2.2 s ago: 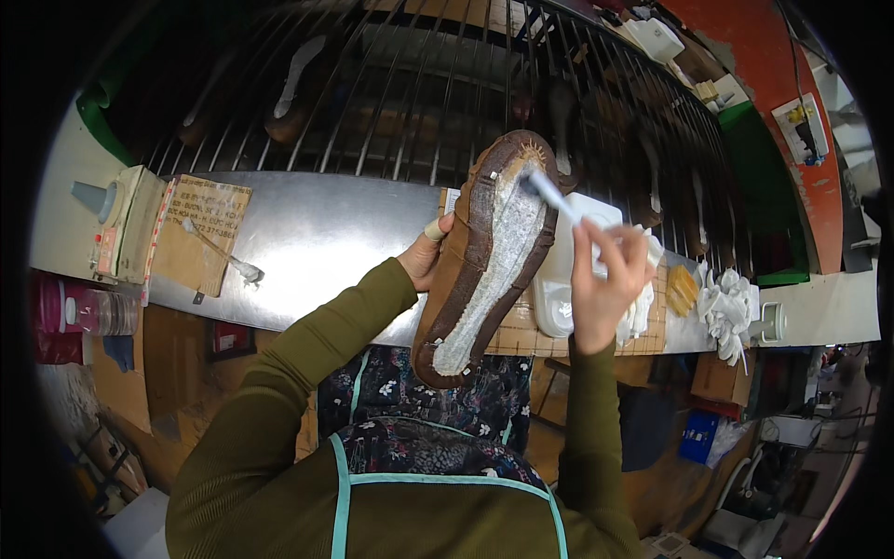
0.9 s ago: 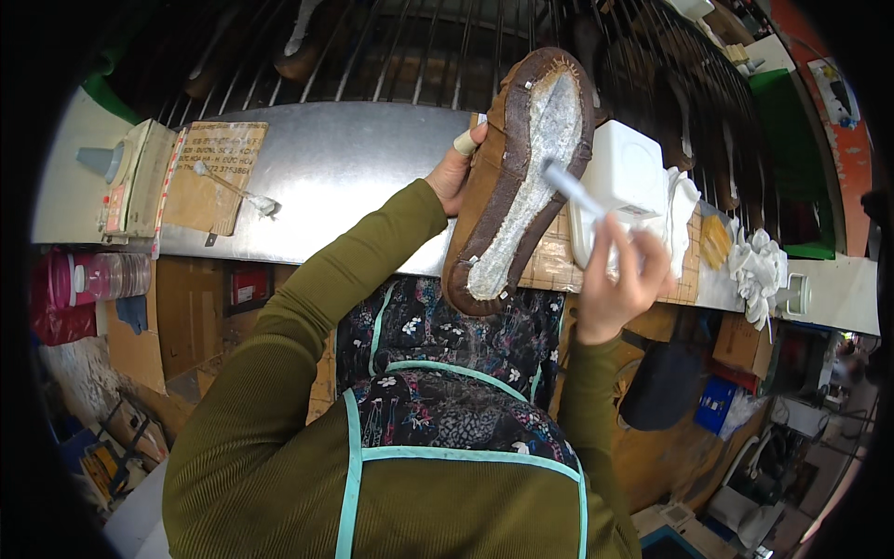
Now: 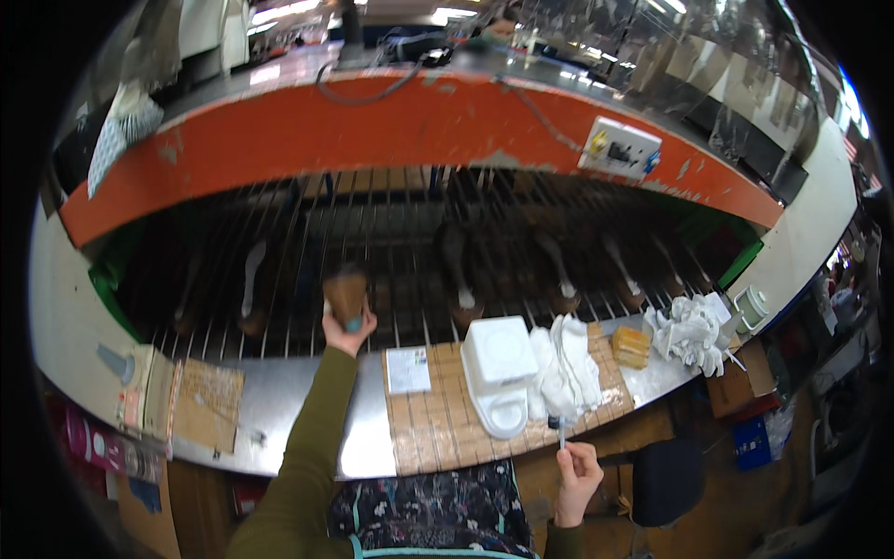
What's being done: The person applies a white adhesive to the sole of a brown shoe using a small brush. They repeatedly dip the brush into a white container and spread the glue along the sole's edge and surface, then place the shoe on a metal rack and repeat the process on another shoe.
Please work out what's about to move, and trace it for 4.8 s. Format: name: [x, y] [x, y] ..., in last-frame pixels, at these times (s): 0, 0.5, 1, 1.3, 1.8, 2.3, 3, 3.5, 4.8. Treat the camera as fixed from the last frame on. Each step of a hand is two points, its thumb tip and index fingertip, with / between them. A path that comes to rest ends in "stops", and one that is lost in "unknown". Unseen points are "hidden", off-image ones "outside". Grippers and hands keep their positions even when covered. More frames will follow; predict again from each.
brown suede shoe on a last: [345, 293] [345, 280] [348, 267] stops
brown suede shoe on a last: [458, 273] [458, 273] [458, 273] [458, 273] [463, 261] [437, 453] [297, 389] [358, 414] [437, 426]
small white glue brush: [562, 436] [563, 413] [533, 250] [458, 270] [472, 216] [560, 397] [531, 415] [540, 426] [487, 331]
left hand: [329, 297]/[351, 290] [323, 292]/[334, 288] [399, 371]/[443, 375] [403, 376]/[442, 372] [395, 364]/[435, 361] [395, 473]/[443, 439] [346, 411]/[312, 369] [312, 399]/[308, 348] [432, 434]/[421, 430]
right hand: [560, 452]/[563, 447] [565, 421]/[569, 414] [523, 266]/[537, 282] [444, 313]/[469, 282] [455, 255]/[473, 236] [541, 436]/[539, 403] [543, 418]/[544, 416] [548, 425]/[541, 434] [493, 343]/[495, 326]

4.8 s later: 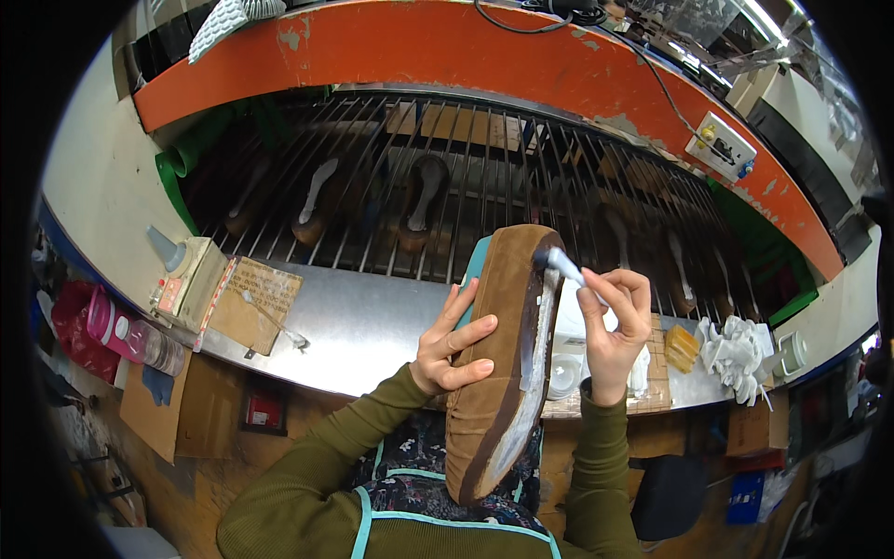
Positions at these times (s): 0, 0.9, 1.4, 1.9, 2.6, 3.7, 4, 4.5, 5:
brown suede shoe on a last: [503, 361] [492, 344] [487, 329] [486, 331] [481, 321] [490, 315] [496, 310] [510, 308] [510, 324]
small white glue brush: [576, 275] [537, 374] [533, 414] [535, 360] [529, 409] [545, 379] [556, 385] [575, 368] [567, 326]
left hand: [492, 370]/[489, 360] [482, 342]/[480, 333] [481, 330]/[480, 327] [486, 336]/[484, 329] [481, 317]/[480, 296] [483, 306]/[492, 281] [484, 297]/[493, 262] [497, 301]/[499, 251] [499, 375]/[502, 289]
right hand: [578, 289]/[586, 272] [553, 374]/[552, 356] [534, 429]/[536, 412] [541, 375]/[546, 360] [538, 417]/[540, 401] [549, 391]/[554, 374] [558, 396]/[563, 381] [576, 381]/[582, 364] [556, 338]/[563, 320]

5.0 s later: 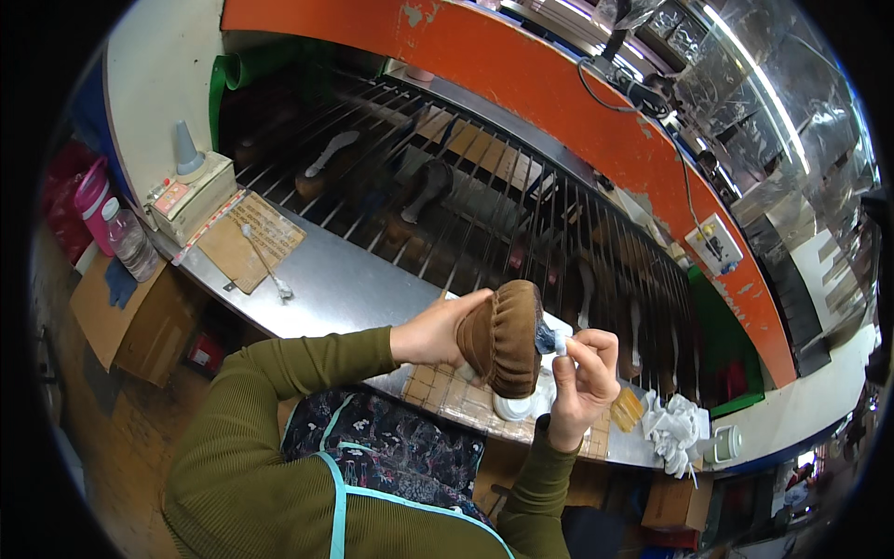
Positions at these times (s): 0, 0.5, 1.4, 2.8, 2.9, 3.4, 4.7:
brown suede shoe on a last: [503, 335] [489, 372] [434, 338] [470, 367] [471, 366] [482, 362] [467, 367]
small white glue brush: [562, 345] [546, 334] [532, 416] [534, 321] [545, 316] [531, 350] [510, 372]
left hand: [478, 378]/[502, 304] [461, 437]/[502, 400] [395, 265]/[477, 305] [456, 403]/[463, 341] [456, 402]/[465, 341] [477, 369]/[485, 334] [458, 329]/[478, 338]
right hand: [548, 354]/[561, 338] [538, 336]/[547, 321] [544, 419]/[545, 421] [537, 343]/[542, 336] [548, 333]/[553, 326] [533, 359]/[542, 351] [515, 386]/[518, 380]

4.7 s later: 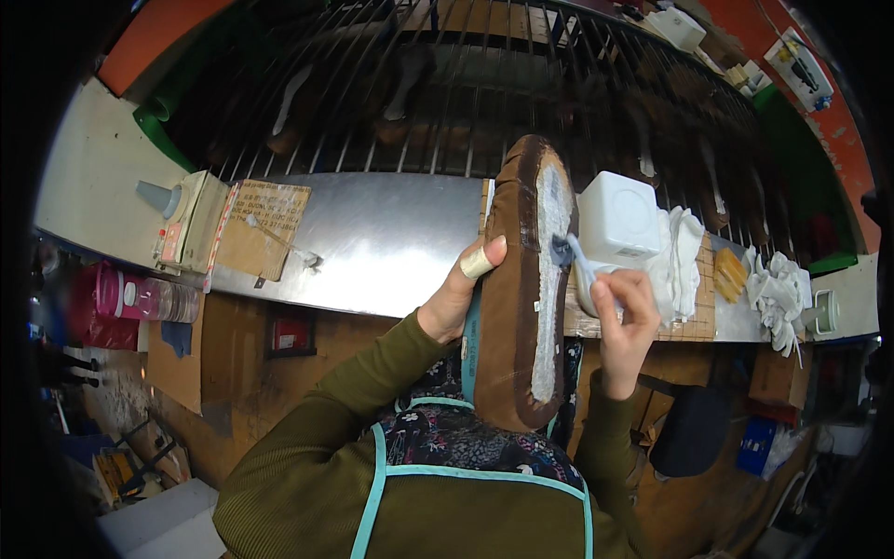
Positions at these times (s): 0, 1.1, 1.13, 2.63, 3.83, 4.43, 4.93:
brown suede shoe on a last: [525, 279] [504, 276] [503, 276] [506, 283] [491, 364] [516, 221] [536, 242]
small white glue brush: [584, 268] [553, 284] [554, 288] [578, 306] [573, 321] [629, 301] [639, 306]
left hand: [496, 239]/[533, 234] [492, 250]/[501, 224] [492, 248]/[502, 224] [503, 197]/[537, 228] [497, 310]/[539, 329] [471, 175]/[520, 189] [495, 194]/[543, 208]
right hand: [594, 286]/[597, 277] [562, 296]/[568, 282] [561, 300]/[567, 286] [577, 315]/[584, 296] [575, 309]/[567, 290] [641, 312]/[644, 310] [648, 312]/[645, 314]

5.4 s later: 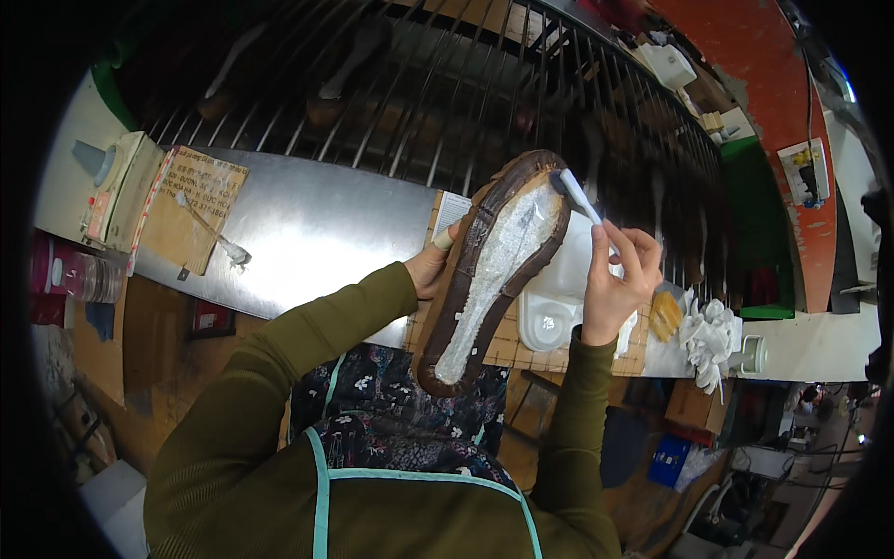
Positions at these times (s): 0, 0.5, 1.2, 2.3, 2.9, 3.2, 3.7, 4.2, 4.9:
brown suede shoe on a last: [492, 273] [487, 265] [486, 266] [471, 263] hidden hidden hidden hidden [450, 249]
small white glue brush: [584, 204] [477, 387] [565, 188] [490, 395] [568, 363] stops
white sole-shaped filler pad: hidden hidden hidden hidden hidden [592, 306] [592, 306] [596, 299] [576, 371]
left hand: [457, 219]/[503, 233] [455, 203]/[497, 226] [462, 200]/[505, 221] [439, 196]/[488, 221] unknown
right hand: [597, 231]/[608, 222] [486, 398]/[497, 387] [576, 214]/[586, 212] [499, 402]/[513, 395] [600, 320]/[604, 317] [600, 260]/[610, 259] [600, 272]/[606, 273] [599, 272]/[608, 280] [589, 391]/[602, 399]

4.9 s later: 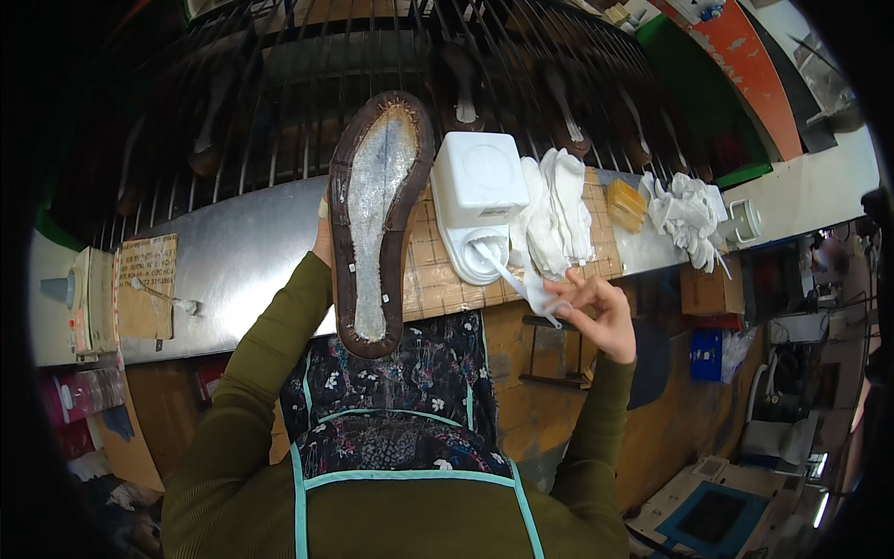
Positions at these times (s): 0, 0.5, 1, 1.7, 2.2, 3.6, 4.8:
brown suede shoe on a last: [376, 224] [385, 223] [395, 225] [398, 224] [393, 226] [394, 226] [387, 225]
white sole-shaped filler pad: [539, 292] [415, 322] [375, 198] [403, 202] [400, 200] [399, 203] [387, 201]
left hand: [328, 184]/[375, 186] [321, 178]/[399, 179] [336, 179]/[402, 176] [343, 177]/[410, 172] [339, 175]/[407, 166] [335, 177]/[397, 178] [328, 178]/[389, 180]
right hand: [558, 307]/[576, 310] [421, 297]/[432, 276] [405, 132]/[421, 117] [405, 181]/[420, 174] [390, 268]/[399, 270] [415, 364]/[415, 298] [531, 294]/[521, 300]

